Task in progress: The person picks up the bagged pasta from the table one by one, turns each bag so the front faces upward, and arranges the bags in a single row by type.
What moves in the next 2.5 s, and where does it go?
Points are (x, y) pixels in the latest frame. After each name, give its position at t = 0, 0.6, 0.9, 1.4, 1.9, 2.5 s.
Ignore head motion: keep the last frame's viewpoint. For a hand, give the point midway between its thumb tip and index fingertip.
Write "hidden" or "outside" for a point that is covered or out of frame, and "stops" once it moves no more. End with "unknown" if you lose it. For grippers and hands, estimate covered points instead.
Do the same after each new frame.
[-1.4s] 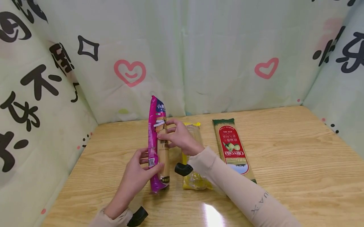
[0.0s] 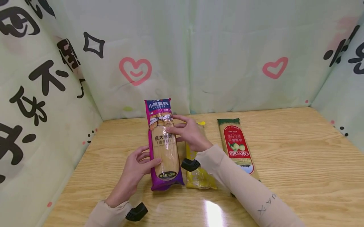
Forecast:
purple bag of spaghetti: (163, 144) (163, 148) (164, 150) (163, 153) (162, 156) (161, 157)
left hand: (162, 150) (162, 152) (162, 154) (161, 156) stops
right hand: (173, 122) (173, 123) (174, 127) (173, 131) (173, 135) (174, 139)

